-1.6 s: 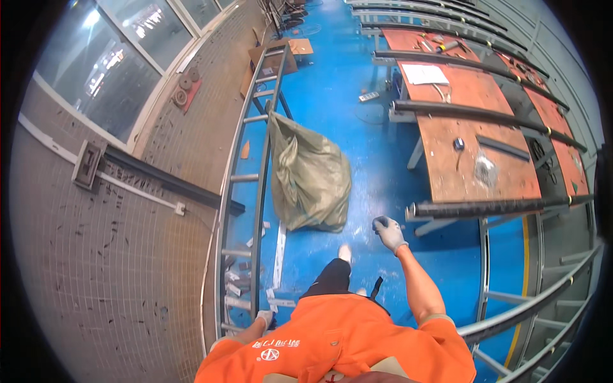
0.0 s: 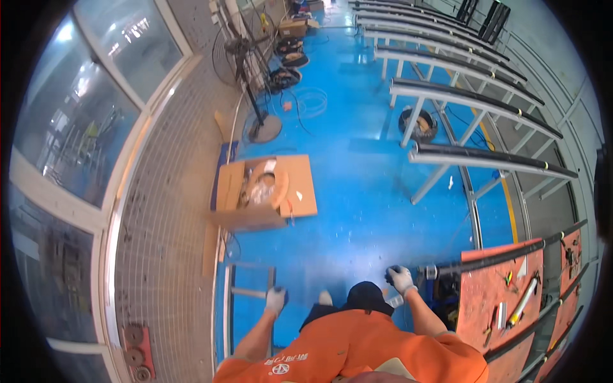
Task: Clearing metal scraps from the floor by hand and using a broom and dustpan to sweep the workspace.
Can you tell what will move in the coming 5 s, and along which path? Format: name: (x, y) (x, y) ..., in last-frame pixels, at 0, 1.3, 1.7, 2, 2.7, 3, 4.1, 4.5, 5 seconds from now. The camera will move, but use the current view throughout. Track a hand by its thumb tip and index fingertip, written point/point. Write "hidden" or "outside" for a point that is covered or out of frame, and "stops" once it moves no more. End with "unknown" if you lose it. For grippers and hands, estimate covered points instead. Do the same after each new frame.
left hand: (284, 289)/(287, 290) (322, 50)/(321, 52) (301, 59)/(301, 61) (307, 30)/(308, 32) outside outside outside (314, 1)/(313, 2) (302, 8)/(302, 9)
right hand: (390, 269)/(388, 271) (365, 47)/(366, 51) (337, 4)/(337, 3) outside outside outside (345, 2)/(346, 3) outside outside

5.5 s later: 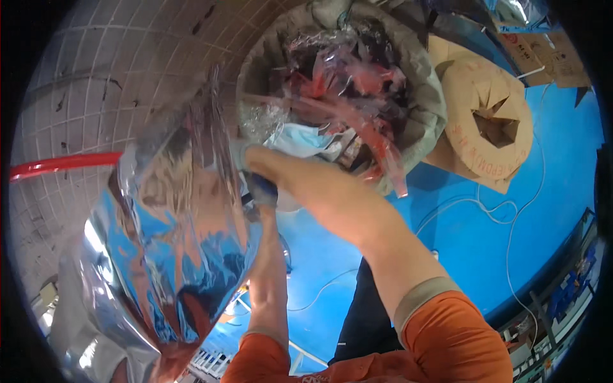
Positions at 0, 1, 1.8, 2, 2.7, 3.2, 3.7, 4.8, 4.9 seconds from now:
red broom: (96, 160) (396, 182) (260, 351) (235, 337) (169, 328) (167, 325) (171, 326) (177, 332) (177, 333)
long-handled metal dustpan: (307, 206) (359, 266) (277, 356) (251, 367) (230, 376) (212, 372) (204, 367) (190, 357) (190, 357)
left hand: (256, 175)/(259, 166) (326, 295)/(324, 289) (248, 374)/(248, 373) outside outside (196, 382)/(200, 380) (192, 376)/(195, 374) (181, 362)/(182, 362) (180, 361)/(181, 360)
right hand: (212, 160)/(212, 156) (403, 241)/(390, 233) outside outside (156, 361)/(160, 358) (159, 352)/(162, 348) (166, 347)/(168, 346) (173, 349)/(174, 351) (172, 350)/(173, 351)

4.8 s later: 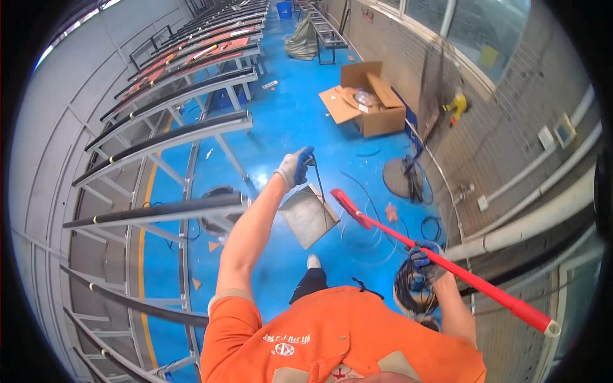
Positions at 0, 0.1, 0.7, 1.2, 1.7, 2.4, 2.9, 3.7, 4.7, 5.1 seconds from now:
red broom: (412, 244) (401, 213) (345, 83) (318, 31) (301, 11) (296, 16) (289, 16) (296, 17) (285, 26) (283, 28)
long-handled metal dustpan: (310, 216) (304, 193) (289, 102) (284, 68) (282, 47) (275, 33) (275, 36) (271, 43) (280, 39) (280, 39)
left hand: (307, 145)/(310, 158) (309, 121)/(311, 131) (285, 52)/(284, 55) (287, 30)/(286, 32) (279, 19)/(279, 21) (278, 12)/(277, 14) (274, 20)/(274, 21) (268, 31)/(268, 33) (284, 25)/(284, 27) (283, 24)/(283, 25)
right hand: (419, 245)/(410, 248) (414, 213)/(404, 215) (351, 83)/(348, 83) (326, 33)/(327, 32) (307, 13)/(303, 14) (302, 19)/(301, 20) (297, 16)/(299, 17) (302, 13)/(304, 14) (291, 30)/(293, 31) (315, 46)/(322, 46)

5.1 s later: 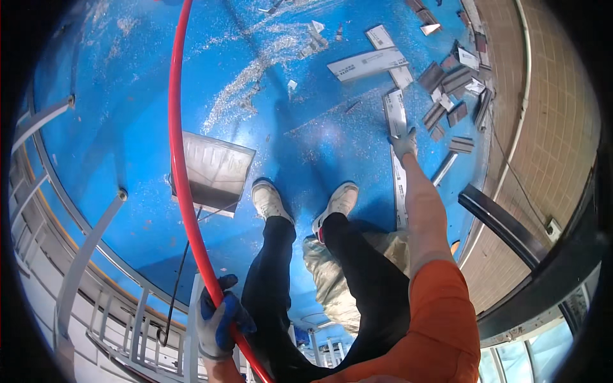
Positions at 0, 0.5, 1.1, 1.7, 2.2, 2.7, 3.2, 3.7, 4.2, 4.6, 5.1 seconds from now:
red broom: (179, 168) (179, 165) hidden hidden (54, 311) hidden hidden hidden hidden hidden outside
long-handled metal dustpan: (213, 175) (213, 175) (213, 175) (213, 175) (213, 175) (213, 175) (213, 175) (213, 175) (213, 175) (207, 175) (195, 126)
long white metal strip: (397, 153) (351, 111) hidden hidden hidden hidden hidden hidden hidden hidden hidden
left hand: (231, 300)/(231, 282) (245, 325)/(243, 303) outside outside outside outside outside/(128, 369) (207, 309)/(192, 294) (211, 294)/(202, 281) (193, 287)/(187, 276) (129, 252)/(149, 259)
right hand: (389, 137)/(413, 130) (361, 139)/(374, 124) unknown

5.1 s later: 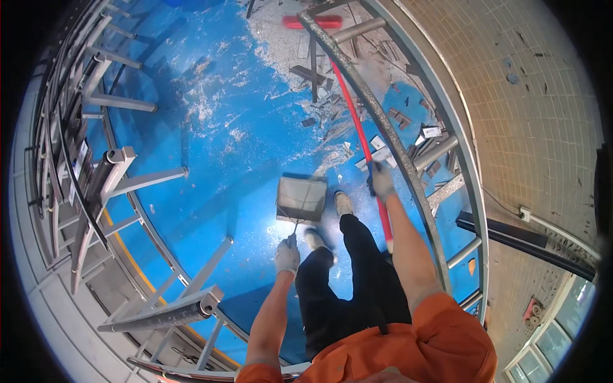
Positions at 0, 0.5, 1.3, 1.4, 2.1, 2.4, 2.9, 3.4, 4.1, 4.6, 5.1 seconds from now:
red broom: (362, 139) (368, 148) (380, 140) (386, 139) (381, 208) (389, 185) (371, 215) (390, 229) (362, 251) (390, 263) (414, 237)
long-handled metal dustpan: (302, 198) (290, 164) (311, 137) (319, 138) (324, 137) (323, 139) (327, 140) (330, 143) (345, 153) (347, 155) (362, 170)
left hand: (293, 237)/(292, 247) (283, 184)/(278, 193) (286, 146)/(280, 152) (292, 144)/(285, 150) (323, 155)/(316, 164) (322, 156)/(313, 163) (324, 155)/(318, 161) (323, 162)/(312, 165) (355, 167)/(346, 171) (340, 172)/(328, 172) (366, 181)/(353, 179)
right hand: (373, 162)/(368, 168) (396, 216)/(401, 221) (380, 228)/(379, 234) (378, 212)/(377, 218) (392, 303)/(396, 309) (388, 267)/(388, 274) (381, 305)/(386, 310) (380, 329)/(381, 336) (348, 333)/(355, 336) (360, 357)/(359, 364) (375, 280)/(373, 281)

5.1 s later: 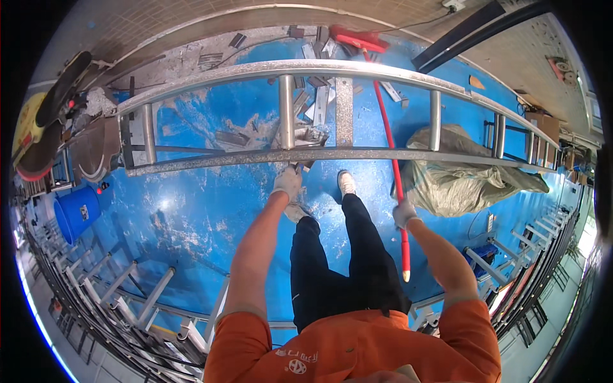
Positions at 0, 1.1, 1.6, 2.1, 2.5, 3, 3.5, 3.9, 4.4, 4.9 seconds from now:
red broom: (391, 144) (394, 147) (400, 208) (415, 206) (432, 207) (426, 260) (419, 337) (401, 351) (406, 346) (403, 344)
long-handled metal dustpan: (301, 148) (310, 146) (304, 156) (298, 160) (300, 161) (306, 181) (354, 203) (409, 228) (452, 283) (479, 276)
left hand: (301, 167)/(295, 174) (310, 173)/(306, 180) (308, 179)/(304, 185) (304, 192)/(301, 196) (299, 228)/(297, 231) (305, 194)/(297, 204) (331, 185)/(321, 197) (404, 207)/(390, 211) (466, 272)/(452, 270) (486, 299)/(477, 300)
right hand: (401, 211)/(401, 211) (414, 232)/(418, 228) (448, 287)/(450, 281) (459, 297)/(461, 293) (458, 289)/(460, 289) (439, 334)/(442, 332) (423, 365)/(424, 364) (417, 368)/(414, 367) (424, 348)/(427, 345) (451, 290)/(462, 288)

